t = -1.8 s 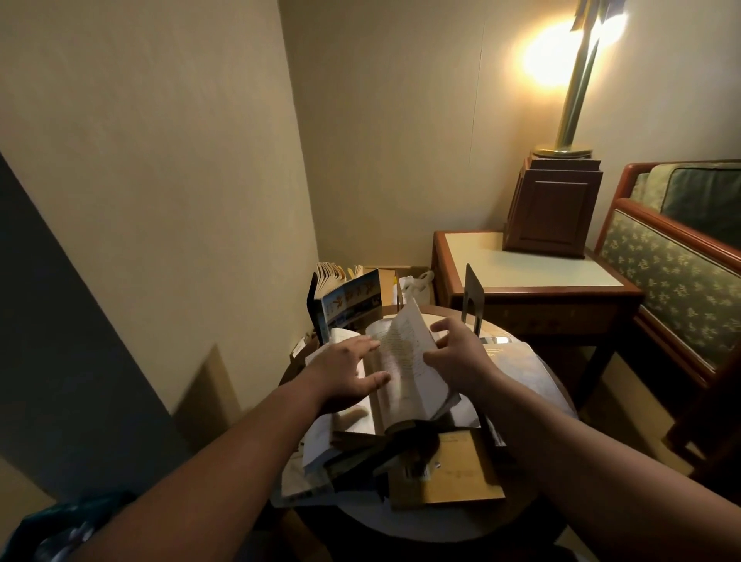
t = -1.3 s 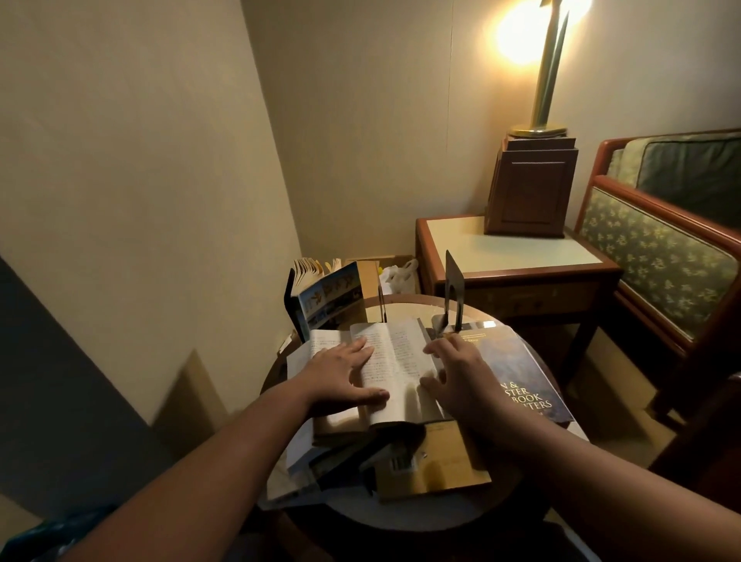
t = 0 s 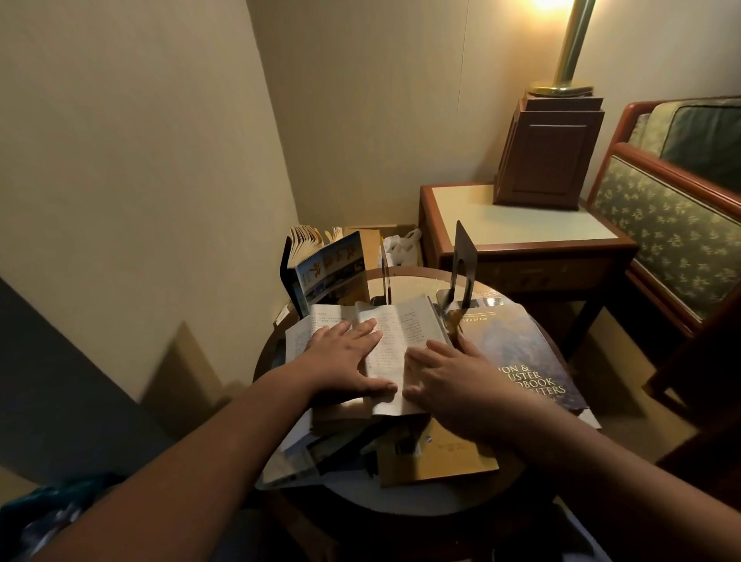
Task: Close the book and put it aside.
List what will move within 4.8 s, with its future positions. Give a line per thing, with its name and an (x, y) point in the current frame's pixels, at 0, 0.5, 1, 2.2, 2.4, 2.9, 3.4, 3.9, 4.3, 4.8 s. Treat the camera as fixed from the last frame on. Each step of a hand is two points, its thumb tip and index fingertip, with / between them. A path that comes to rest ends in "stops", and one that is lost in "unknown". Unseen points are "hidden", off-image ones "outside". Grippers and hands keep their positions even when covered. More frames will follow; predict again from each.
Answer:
left hand: (393, 383)/(381, 327) (395, 394)/(382, 331) (375, 365)/(352, 321) (349, 333)/(354, 317) (365, 335)/(364, 318) (335, 328)/(353, 314) (321, 354)/(336, 340) (332, 354)/(337, 337) (382, 372)/(366, 320) (388, 397)/(374, 326)
right hand: (407, 402)/(402, 375) (393, 359)/(395, 327) (378, 348)/(388, 310) (379, 329)/(384, 300) (372, 314)/(369, 293) (369, 326)/(355, 321) (344, 361)/(359, 341) (365, 345)/(373, 321) (417, 345)/(425, 316) (419, 401)/(409, 372)

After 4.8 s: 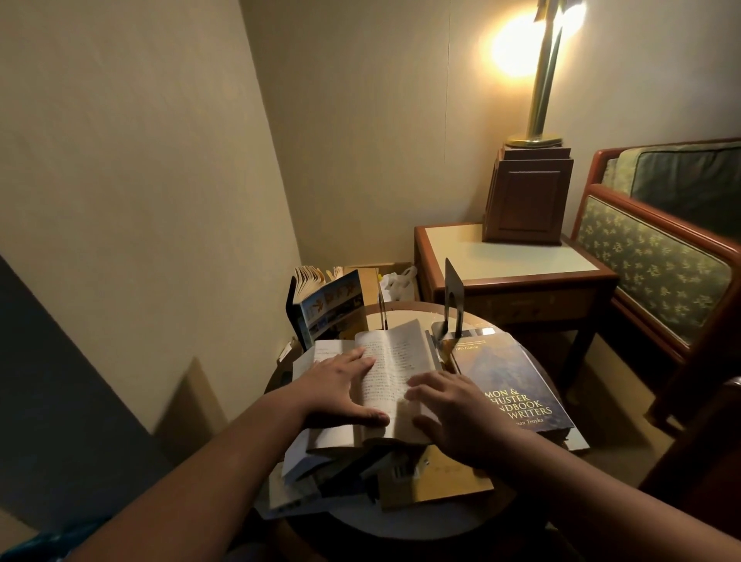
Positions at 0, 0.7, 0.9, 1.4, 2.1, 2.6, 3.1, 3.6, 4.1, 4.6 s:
left hand: (386, 418)/(372, 354) (388, 421)/(377, 355) (388, 419)/(377, 355) (390, 422)/(379, 357) (388, 422)/(377, 357) (374, 393)/(342, 352) (351, 380)/(324, 350) (328, 355)/(331, 337) (360, 373)/(365, 347) (341, 366)/(352, 350)
right hand: (414, 421)/(405, 395) (392, 386)/(393, 366) (392, 368)/(395, 358) (410, 436)/(395, 388) (383, 361)/(386, 357) (365, 371)/(380, 337) (365, 372)/(383, 340) (368, 369)/(385, 339) (381, 342)/(381, 327) (371, 362)/(362, 356)

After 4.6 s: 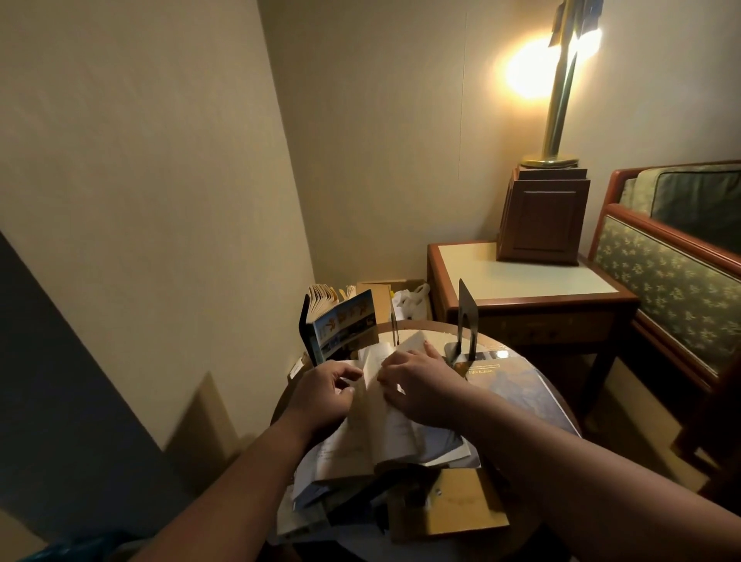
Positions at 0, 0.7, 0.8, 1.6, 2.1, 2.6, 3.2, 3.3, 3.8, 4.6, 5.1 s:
dark gray paperback book: (375, 415) (370, 423) (371, 421) (379, 412) (382, 413) (381, 417) (381, 413) (378, 415) (373, 412) (370, 399) (406, 394)
left hand: (352, 389)/(364, 372) (342, 404)/(353, 394) (350, 402)/(355, 390) (407, 439)/(396, 382) (418, 455)/(404, 388) (414, 458)/(400, 387) (401, 441)/(395, 384) (381, 426)/(376, 385) (351, 402)/(337, 376) (325, 340)/(311, 320) (365, 329)/(372, 329)
right hand: (382, 386)/(374, 378) (366, 412)/(376, 372) (372, 401)/(381, 370) (437, 420)/(431, 396) (422, 445)/(416, 417) (401, 383)/(409, 374) (407, 444)/(413, 397) (404, 443)/(410, 396) (403, 440)/(408, 394) (378, 403)/(376, 367) (399, 337)/(404, 341)

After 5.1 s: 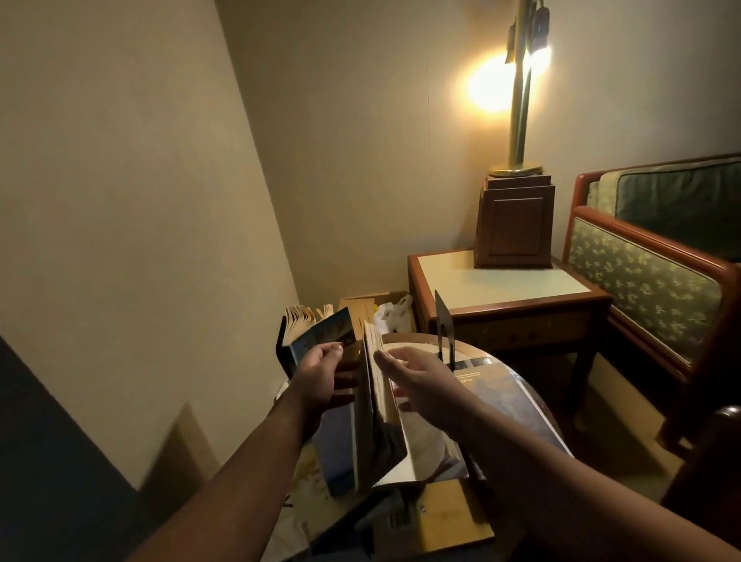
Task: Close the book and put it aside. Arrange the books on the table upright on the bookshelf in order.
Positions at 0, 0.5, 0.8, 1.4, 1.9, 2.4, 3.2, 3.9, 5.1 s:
dark gray paperback book: (382, 411) (411, 423) (393, 423) (356, 437) (344, 442) (330, 437) (311, 336) (317, 354) (301, 354)
left hand: (339, 349)/(347, 348) (398, 408)/(376, 361) (383, 416)/(357, 377) (321, 426)/(311, 400) (317, 431)/(308, 403) (298, 426)/(289, 390) (294, 315)/(301, 277) (300, 333)/(305, 308) (305, 339)/(303, 304)
right hand: (368, 355)/(378, 357) (433, 402)/(420, 381) (400, 404)/(406, 374) (338, 424)/(350, 381) (328, 438)/(325, 393) (336, 424)/(331, 383) (347, 429)/(350, 391) (350, 428)/(351, 392) (300, 356)/(310, 370)

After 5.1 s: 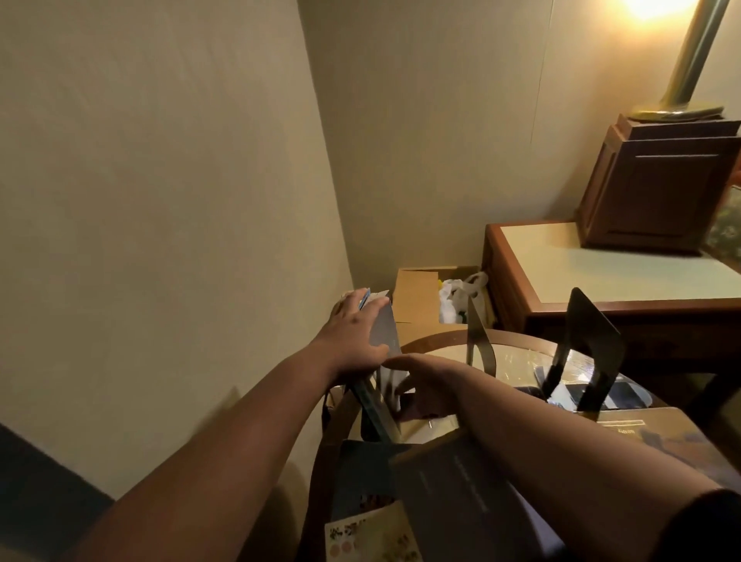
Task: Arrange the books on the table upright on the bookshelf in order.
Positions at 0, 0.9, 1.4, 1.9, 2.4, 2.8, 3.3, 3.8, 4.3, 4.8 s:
dark gray paperback book: (380, 365) (400, 374) (400, 371) (399, 370) (399, 377) (391, 371) (382, 392) (383, 398) (387, 402) (389, 394)
lavender-blue book: (463, 504) (478, 498) (476, 496) (470, 487) (455, 371) (431, 370) (407, 374) (408, 378) (410, 388) (410, 387)
left hand: (387, 346)/(383, 294) (385, 355)/(386, 299) (383, 353)/(384, 300) (385, 351)/(386, 299) (390, 350)/(392, 298) (392, 336)/(390, 294) (389, 326)/(387, 297) (401, 336)/(403, 300) (432, 358)/(422, 312) (432, 361)/(421, 311)
right hand: (378, 368)/(386, 381) (509, 462)/(499, 428) (521, 490)/(513, 425) (512, 455)/(492, 392) (458, 322)/(439, 285) (418, 327)/(410, 300) (404, 339)/(414, 309) (417, 348)/(406, 340) (417, 346)/(411, 346) (637, 443)/(628, 422)

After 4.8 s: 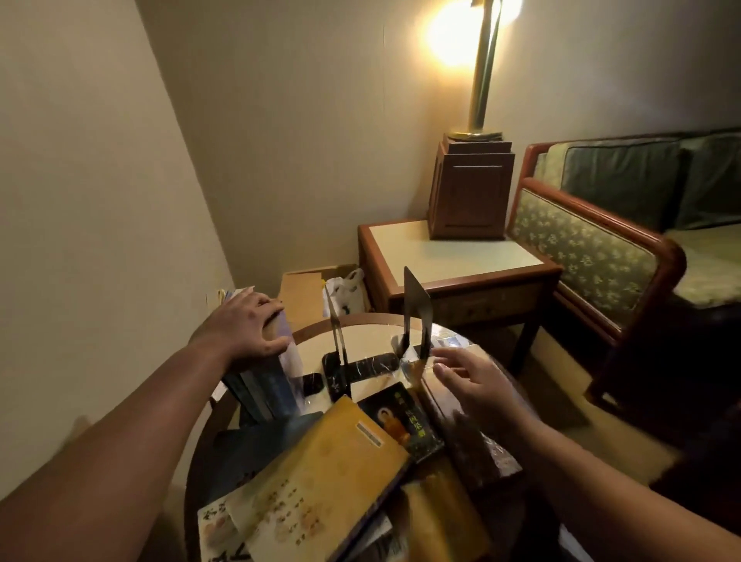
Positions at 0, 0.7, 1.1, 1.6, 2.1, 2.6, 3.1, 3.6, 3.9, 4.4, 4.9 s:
Simon & Schuster Handbook for Writers: (480, 411) (489, 415) (525, 407) (526, 410) (541, 381) (536, 338) (541, 357) (540, 362) (527, 312) (364, 260) (296, 304)
left hand: (289, 338)/(283, 300) (286, 337)/(280, 301) (288, 337)/(281, 300) (286, 336)/(280, 301) (287, 338)/(283, 304) (286, 336)/(281, 304) (286, 336)/(282, 304) (285, 336)/(281, 304) (286, 335)/(283, 303) (290, 338)/(286, 301) (287, 332)/(278, 323)
right hand: (435, 367)/(428, 354) (427, 410)/(414, 370) (472, 433)/(431, 388) (458, 427)/(437, 388) (492, 373)/(484, 337) (538, 308)/(558, 277) (544, 334)/(576, 315) (537, 320)/(528, 289) (534, 278)/(525, 241) (385, 211)/(380, 171) (289, 265)/(286, 233)

